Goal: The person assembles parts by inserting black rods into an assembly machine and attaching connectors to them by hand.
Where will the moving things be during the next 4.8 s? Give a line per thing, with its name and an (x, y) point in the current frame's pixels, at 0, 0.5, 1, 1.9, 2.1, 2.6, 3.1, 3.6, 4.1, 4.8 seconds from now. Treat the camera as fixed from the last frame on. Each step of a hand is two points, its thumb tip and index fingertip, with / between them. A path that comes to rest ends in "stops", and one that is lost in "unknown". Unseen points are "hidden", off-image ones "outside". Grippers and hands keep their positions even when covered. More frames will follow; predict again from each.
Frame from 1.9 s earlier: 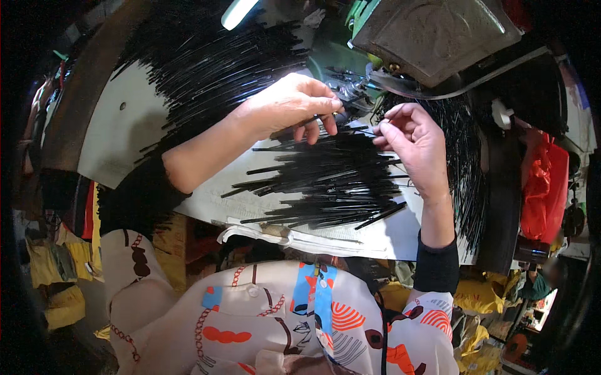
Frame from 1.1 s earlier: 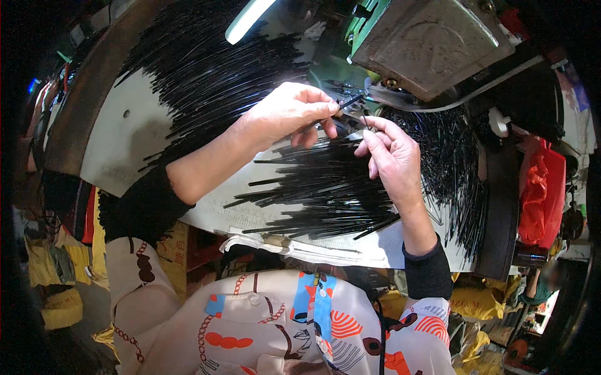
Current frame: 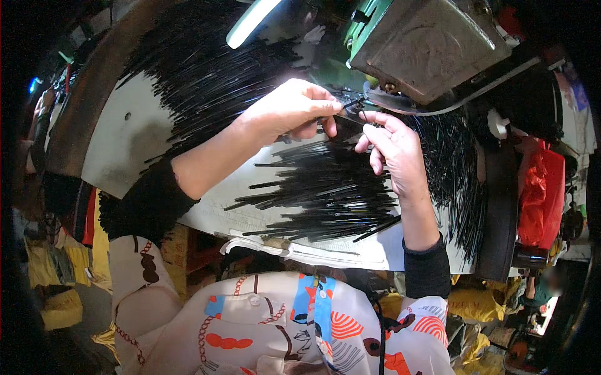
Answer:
short black rod: (340, 108) (364, 137) (366, 148) (374, 140) (373, 142) (375, 141) (380, 149) (358, 170) stops
thin wire connector: (363, 116) (380, 116) (387, 117) (386, 114) (386, 115) (386, 114) (391, 114) (360, 120) (355, 122) (361, 120)
black channel rod: hidden hidden hidden hidden hidden hidden hidden (292, 117) (316, 110) (326, 111)
left hand: (340, 108)/(337, 117) (357, 137)/(353, 151) (267, 105)/(262, 99) (272, 101)/(264, 99) (273, 102)/(265, 99) (270, 107)/(268, 98) (274, 95)/(272, 90) (318, 110)/(318, 108) (328, 112)/(325, 114) (335, 108)/(331, 114)
right hand: (368, 127)/(362, 118) (398, 119)/(390, 115) (402, 119)/(391, 115) (399, 119)/(388, 117) (398, 118)/(387, 116) (398, 118)/(387, 116) (403, 118)/(392, 116) (355, 135)/(343, 131) (352, 138)/(340, 131) (358, 135)/(346, 130)

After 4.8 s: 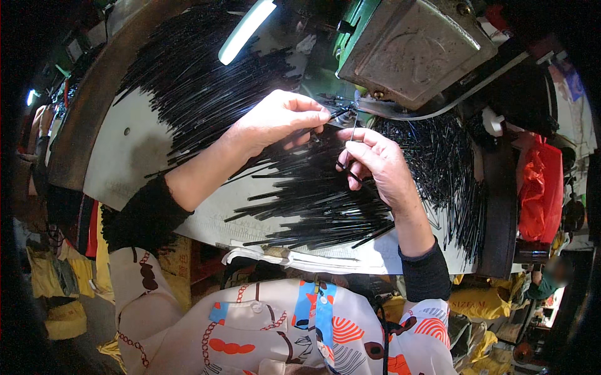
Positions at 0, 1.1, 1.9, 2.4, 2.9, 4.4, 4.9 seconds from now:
short black rod: (353, 174) (347, 175) (349, 151) (357, 144) (366, 114) stops
thin wire connector: (354, 128) (348, 136) (346, 148) (368, 137) (378, 119) stops
black channel rod: (319, 121) (318, 122) (325, 141) (334, 144) (334, 105) stops
left hand: (328, 118)/(325, 123) (331, 120)/(326, 130) (333, 145)/(318, 159) (331, 153)/(320, 160) (322, 103)/(315, 114) unknown
right hand: (351, 143)/(340, 139) (345, 152)/(331, 146) (342, 156)/(339, 156) (369, 136)/(356, 132) (393, 120)/(381, 116) (394, 121)/(384, 116) (393, 119)/(386, 118)

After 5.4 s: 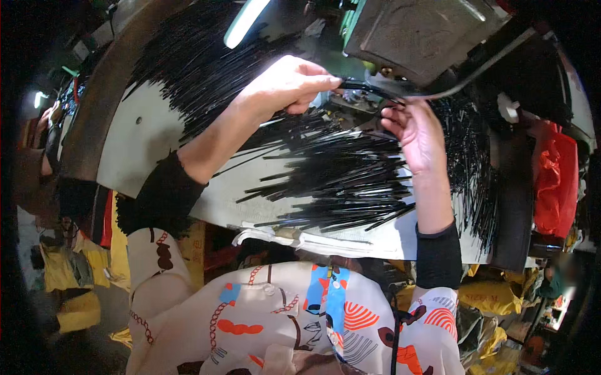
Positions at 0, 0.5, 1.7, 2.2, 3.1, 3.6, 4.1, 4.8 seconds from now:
short black rod: (377, 92) (352, 109) (382, 131) (392, 170) (377, 190) (378, 192) (374, 193) (367, 194)
black channel rod: (349, 85) (335, 103) (352, 102) (361, 115) (361, 158) (363, 161) (364, 158) (357, 163)
long thin black rod: hidden hidden hidden hidden (287, 165) (294, 165) (301, 156) (310, 157)
bunch of long black rods: (277, 134) (277, 134) (248, 135) (235, 169) (244, 161) stops
left hand: (339, 85)/(333, 94) (328, 96)/(323, 109) (239, 157)/(230, 137) (274, 146)/(267, 128) (337, 100)/(339, 95) (347, 98)/(347, 94) (361, 94)/(360, 87) (359, 94)/(349, 108)
right hand: (412, 99)/(402, 98) (376, 121)/(383, 106) (370, 129)/(367, 119) (369, 136)/(361, 130) (356, 157)/(353, 138) (358, 156)/(353, 138) (362, 141)/(358, 129) (361, 135)/(355, 129)

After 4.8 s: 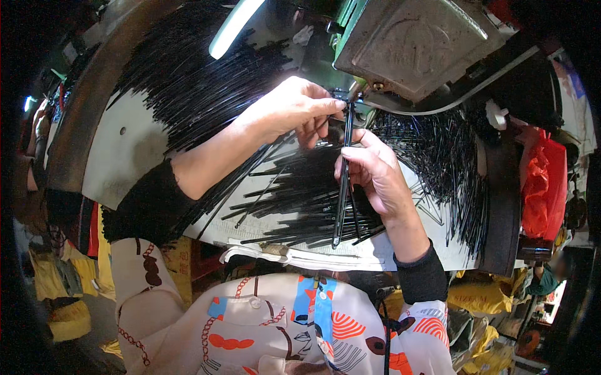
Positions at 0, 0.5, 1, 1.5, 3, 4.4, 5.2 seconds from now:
left hand: (346, 106)/(335, 120) (348, 111)/(340, 123) (350, 107)/(338, 126) (349, 105)/(336, 125) (323, 143)/(319, 136) (330, 145)/(324, 140) (329, 145)/(325, 140)
right hand: (348, 149)/(341, 142) (349, 139)/(342, 135) (347, 136)/(340, 132) (348, 131)/(342, 128) (411, 163)/(413, 150) (377, 147)/(378, 139) (369, 146)/(367, 140)

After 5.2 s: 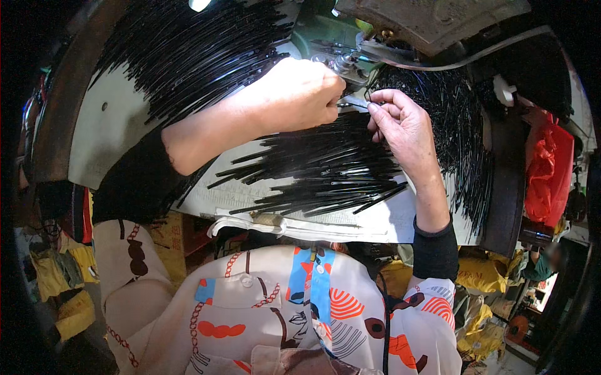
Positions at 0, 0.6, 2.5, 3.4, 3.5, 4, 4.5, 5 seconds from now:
short black rod: (352, 101) (347, 101) (338, 65) (367, 100) (369, 98) (370, 107) (375, 110) (379, 114)
thin wire connector: (368, 97) (363, 92) (358, 72) (396, 78) (403, 77) (399, 75) stops
left hand: (329, 106)/(324, 100) (336, 94)/(335, 81) (347, 61)/(336, 75) (342, 90)/(335, 85) (301, 65)/(295, 59) (270, 66)/(264, 58) (275, 66)/(271, 56) (285, 63)/(275, 55)
right hand: (373, 108)/(371, 101) (369, 105)/(363, 103) (364, 79)/(356, 77) (411, 81)/(402, 75) (416, 83)/(406, 76) (412, 78)/(401, 73) stops

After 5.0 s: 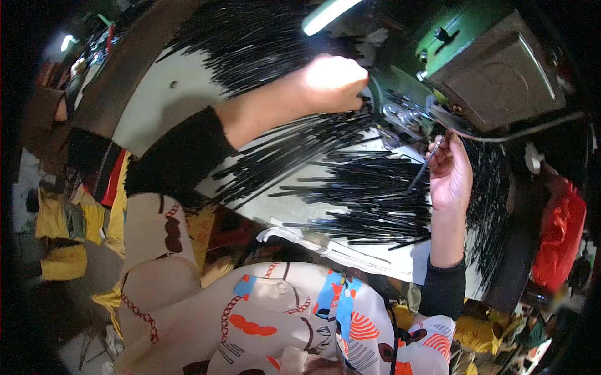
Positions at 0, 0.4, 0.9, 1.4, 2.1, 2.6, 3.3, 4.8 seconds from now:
short black rod: (424, 166) (425, 170) (423, 169) (416, 198) (403, 185) (406, 180) (402, 179) (430, 126)
thin wire connector: (447, 134) (447, 134) (443, 133) (418, 132) (411, 128) (416, 128) (412, 130) (439, 132)
black channel rod: hidden hidden hidden (363, 91) (384, 118) (389, 120) (385, 121) (406, 112)
left hand: (357, 101)/(348, 91) (356, 103)/(350, 92) (352, 100)/(350, 91) (359, 91)/(361, 78) (402, 119)/(392, 109) (409, 121)/(399, 111) (409, 115)/(397, 124) (401, 108)/(385, 117)
right hand: (456, 140)/(449, 133) (457, 139)/(449, 133) (454, 138)/(445, 133) (417, 143)/(403, 141) (403, 142)/(391, 138) (410, 139)/(396, 134) (407, 139)/(394, 138) (452, 135)/(444, 128)

